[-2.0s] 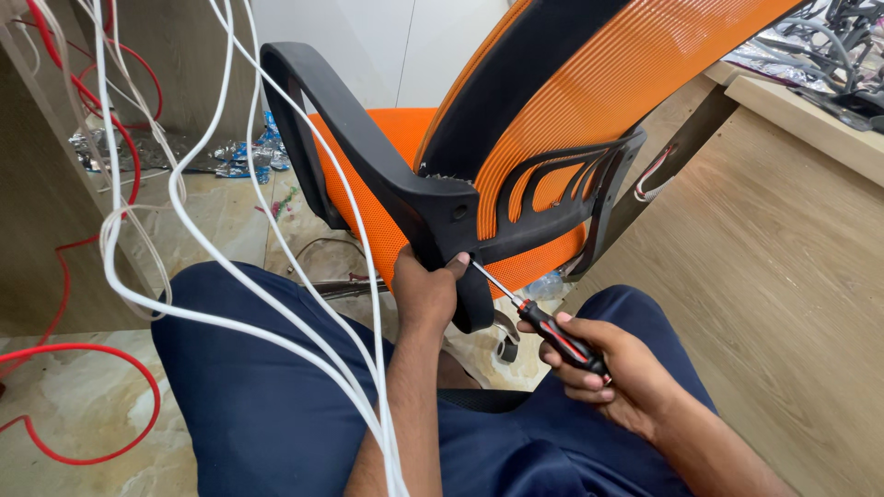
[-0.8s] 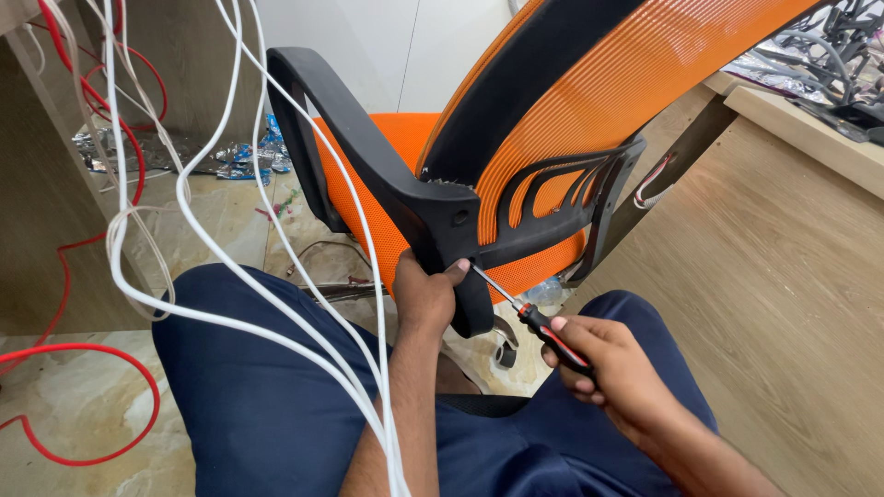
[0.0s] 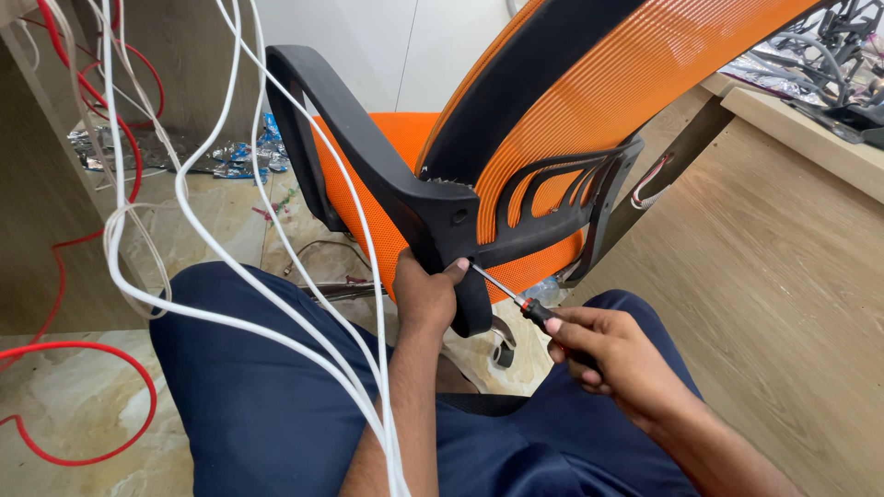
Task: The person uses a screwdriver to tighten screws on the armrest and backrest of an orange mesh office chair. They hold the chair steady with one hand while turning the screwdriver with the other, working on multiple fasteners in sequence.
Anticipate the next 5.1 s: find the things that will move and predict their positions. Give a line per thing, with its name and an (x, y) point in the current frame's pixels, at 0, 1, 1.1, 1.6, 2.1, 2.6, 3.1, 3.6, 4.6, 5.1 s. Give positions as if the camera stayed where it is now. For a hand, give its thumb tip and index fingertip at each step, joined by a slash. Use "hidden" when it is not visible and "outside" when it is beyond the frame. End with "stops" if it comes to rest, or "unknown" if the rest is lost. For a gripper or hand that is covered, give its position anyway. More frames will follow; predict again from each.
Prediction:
left hand: (465, 261)/(431, 244) (464, 260)/(427, 246) (463, 260)/(429, 247) (509, 150)/(436, 76) (479, 191)/(427, 109) (481, 206)/(426, 114) (479, 202)/(426, 113) (480, 204)/(426, 112) (478, 207)/(427, 116) (452, 211)/(429, 113)
right hand: (556, 325)/(538, 323) (557, 329)/(540, 320) (555, 330)/(539, 322) (540, 344)/(546, 314) (535, 333)/(527, 324) (550, 331)/(535, 336) (541, 323)/(541, 308) (548, 331)/(539, 329) (553, 343)/(548, 323) (564, 314)/(552, 348)

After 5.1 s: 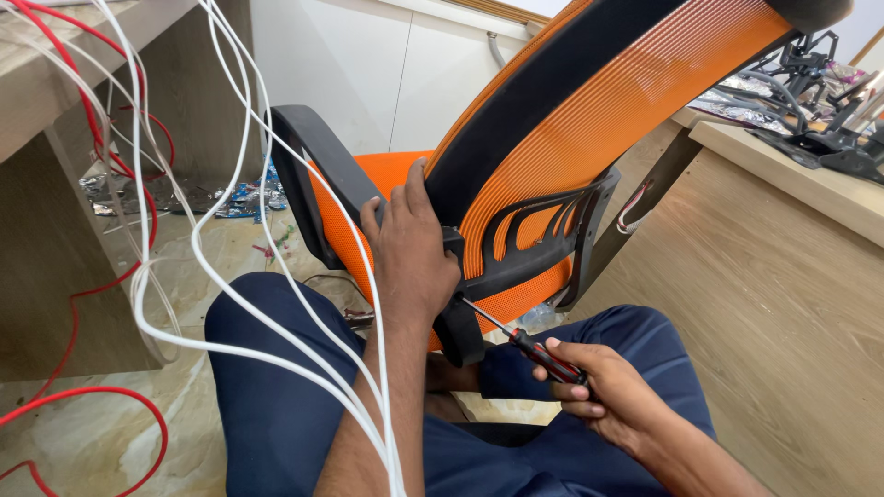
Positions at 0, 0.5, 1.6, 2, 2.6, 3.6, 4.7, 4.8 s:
black and red screwdriver: (526, 344) (518, 343) (532, 326) (512, 316) stops
right hand: (549, 340)/(540, 373) (529, 370)/(524, 333) (557, 336)/(536, 322) (523, 329)/(512, 306) (524, 339)/(523, 298) (523, 341)/(522, 300) (539, 309)/(524, 333) (539, 311)/(530, 335)

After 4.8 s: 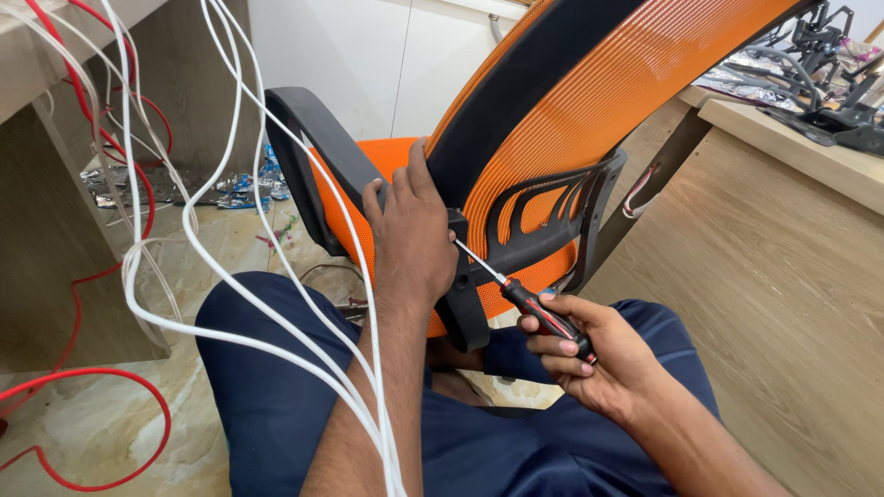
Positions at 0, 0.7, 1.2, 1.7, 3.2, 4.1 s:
black and red screwdriver: (522, 297) (516, 297) (519, 302) (539, 313) (589, 306) (635, 283)
orange mesh office chair: (495, 177) (494, 178) (494, 178) (497, 176) (476, 167) (472, 168)
left hand: (443, 232)/(413, 145) (447, 234)/(414, 150) (446, 234)/(413, 149) (448, 235)/(413, 144) (366, 230)/(346, 149) (529, 229)/(529, 185)
right hand: (546, 294)/(537, 318) (535, 307)/(524, 315) (544, 298)/(528, 323) (565, 323)/(544, 325) (599, 319)/(587, 309) (642, 296)/(638, 284)

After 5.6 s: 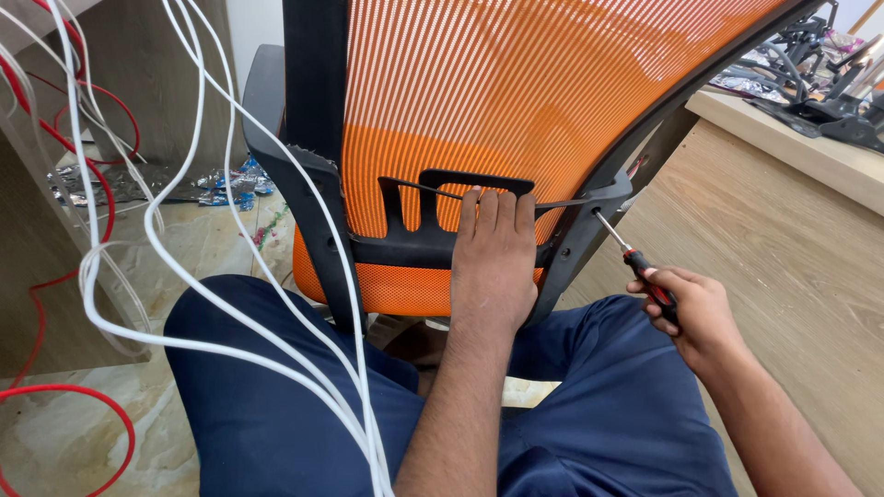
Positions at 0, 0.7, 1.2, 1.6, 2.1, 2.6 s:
black and red screwdriver: (641, 266) (632, 269) (604, 321) (603, 334) (597, 326) (598, 326)
left hand: (506, 249)/(518, 196) (506, 248)/(521, 192) (509, 249)/(526, 182) stops
right hand: (653, 274)/(639, 276) (651, 273)/(624, 270) (614, 330)/(601, 328) (607, 342)/(598, 331) (600, 338)/(595, 325) (598, 341)/(597, 324)

